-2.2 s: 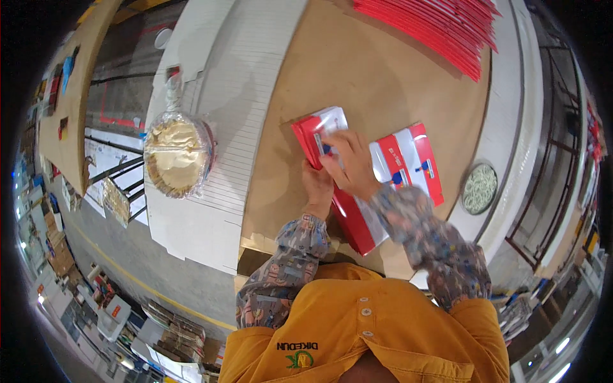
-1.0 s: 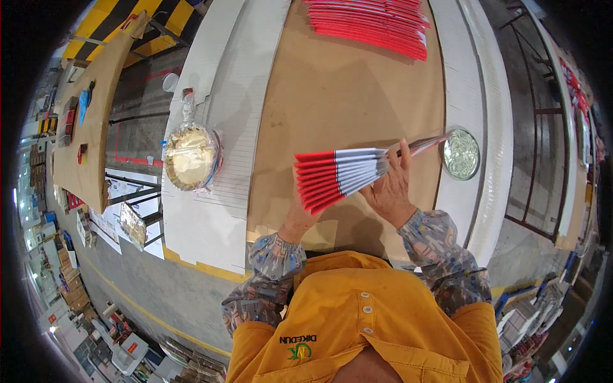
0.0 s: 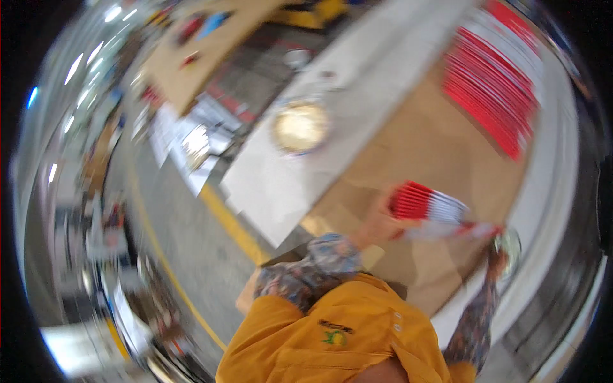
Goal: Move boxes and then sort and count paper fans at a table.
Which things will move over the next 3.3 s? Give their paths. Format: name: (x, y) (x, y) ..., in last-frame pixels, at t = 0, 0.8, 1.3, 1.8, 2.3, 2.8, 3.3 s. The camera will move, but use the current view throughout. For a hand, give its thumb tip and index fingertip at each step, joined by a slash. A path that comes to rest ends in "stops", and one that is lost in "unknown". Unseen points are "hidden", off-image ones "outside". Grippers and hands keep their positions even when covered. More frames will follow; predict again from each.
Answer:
stack of red and white flat cartons: (436, 215) (431, 214) (432, 232) (427, 243) (437, 234) (408, 232) (328, 155)
pale rubber band: hidden hidden (428, 195) (400, 216) (410, 217) (394, 216) (265, 147)
left hand: (412, 225)/(402, 192) (414, 227)/(411, 191) (418, 244)/(421, 213) (422, 245)/(432, 213) (424, 245)/(434, 208) (401, 253)/(390, 201) (321, 186)/(300, 170)
right hand: (488, 245)/(491, 247) (529, 239)/(531, 231) (435, 198)/(435, 200) (414, 214)/(420, 219) (451, 257)/(458, 251) (438, 231)/(444, 200) (392, 66)/(383, 49)

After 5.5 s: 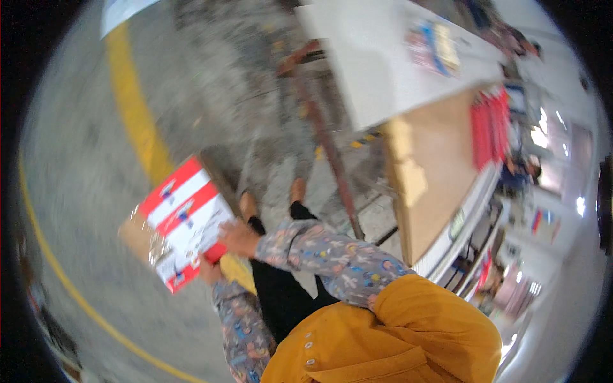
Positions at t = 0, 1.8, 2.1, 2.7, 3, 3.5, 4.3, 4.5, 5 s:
stack of red and white flat cartons: (187, 222) (204, 181) stops
stack of red and white flat cartons: hidden (465, 139) (465, 142) (474, 145) (458, 150) (425, 161) stops
left hand: (223, 252)/(214, 245) (428, 161)/(430, 149) (424, 159)/(429, 147) (466, 157)/(460, 152) (465, 150)/(461, 140) (439, 156)/(431, 142) unknown
right hand: (237, 243)/(234, 237) (472, 168)/(479, 164) (474, 162)/(477, 159) (477, 175)/(481, 171) (458, 167)/(463, 165) (462, 168)/(468, 166) stops

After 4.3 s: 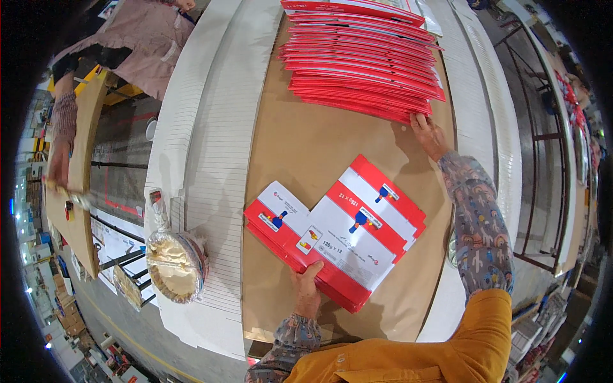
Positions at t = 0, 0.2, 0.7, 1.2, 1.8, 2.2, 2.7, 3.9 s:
stack of red and white flat cartons: (341, 238) (341, 237) (340, 237) (341, 239) (345, 240) (330, 241) (342, 233) (339, 253)
small bunch of red and white flat cartons: (356, 109) (356, 109) (356, 109) (365, 106) (373, 123) (339, 216) hidden hidden
right hand: (420, 128)/(413, 115) (419, 128)/(412, 118) (420, 128)/(415, 119) (425, 120)/(423, 113) (415, 162)/(415, 156) (388, 273)/(382, 257) (348, 301)/(338, 277) (365, 228)/(373, 199)

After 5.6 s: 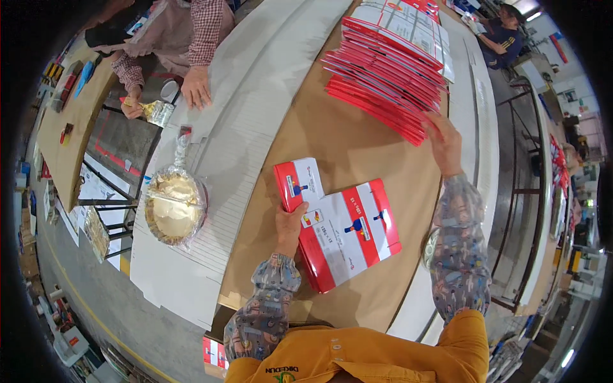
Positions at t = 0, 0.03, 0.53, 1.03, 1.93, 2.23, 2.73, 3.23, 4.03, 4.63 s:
stack of red and white flat cartons: (337, 228) (337, 228) (321, 240) (334, 228) (344, 244) (347, 252) (338, 255) (339, 257) (339, 261) (338, 264)
small bunch of red and white flat cartons: (376, 111) (376, 112) (344, 201) hidden hidden hidden hidden hidden hidden hidden
left hand: (305, 204)/(298, 201) (305, 205)/(298, 201) (304, 200)/(294, 203) (303, 202)/(294, 198) (327, 284)/(296, 224) (329, 270)/(308, 244) (321, 255)/(303, 244) (322, 252)/(304, 243) (325, 255)/(308, 242) (324, 257)/(308, 241)
right hand: (423, 126)/(425, 116) (428, 126)/(430, 116) (353, 252)/(355, 241) (331, 285)/(322, 265) (338, 259)/(344, 236) (346, 252)/(345, 237) (343, 302)/(346, 292) (349, 300)/(348, 299) (339, 299)/(343, 282) (342, 295)/(345, 288)

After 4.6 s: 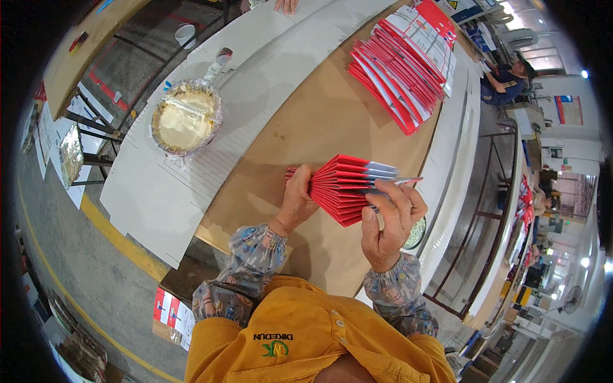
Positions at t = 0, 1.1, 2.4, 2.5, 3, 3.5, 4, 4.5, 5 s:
stack of red and white flat cartons: (354, 189) (354, 197) (287, 253) (294, 236) (332, 199) (311, 222) (311, 217) (312, 214) (308, 230)
single red and white flat carton: hidden (354, 172) (345, 133) stops
left hand: (332, 190)/(322, 172) (334, 196)/(329, 166) (268, 248)/(266, 229) (274, 232)/(269, 211) (311, 193)/(303, 176) (289, 190)/(283, 186) (286, 192)/(281, 188) (281, 197)/(275, 196) (280, 203)/(272, 204)
right hand: (364, 207)/(371, 198) (377, 159)/(371, 166) (281, 146)/(284, 146) (294, 131)/(297, 124) (329, 212)/(335, 187) (301, 209)/(314, 187) (284, 248)/(294, 222) (286, 248)/(295, 224) (242, 165)/(249, 164)

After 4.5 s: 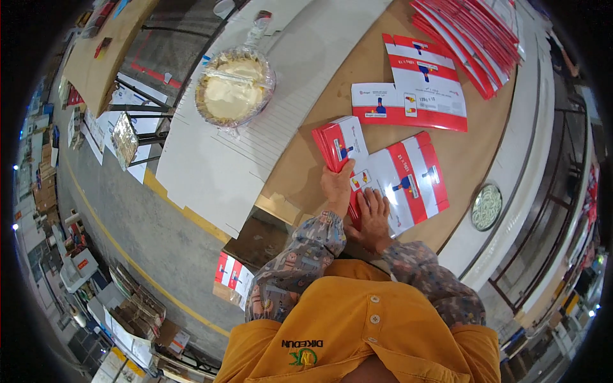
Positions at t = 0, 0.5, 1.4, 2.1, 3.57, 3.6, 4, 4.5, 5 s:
stack of red and white flat cartons: (383, 182) (378, 201) (376, 185) (389, 179) (418, 208) (419, 208) (420, 218) stops
pale rubber band: hidden hidden hidden hidden (395, 176) (396, 176) (406, 170) hidden hidden
left hand: (349, 161)/(342, 160) (348, 168)/(340, 169) (344, 159)/(337, 150) (358, 178)/(336, 152) (397, 214)/(397, 188) (397, 214)/(398, 187) (398, 224)/(408, 196) (395, 223)/(394, 194) (396, 228)/(394, 185)
right hand: (352, 218)/(364, 193) (301, 129)/(310, 128) (446, 164)/(447, 162) (471, 201)/(473, 200) (404, 180)/(399, 179) (403, 183)/(398, 182) (416, 170)/(414, 170) (440, 230)/(442, 208) (418, 218)/(421, 207)

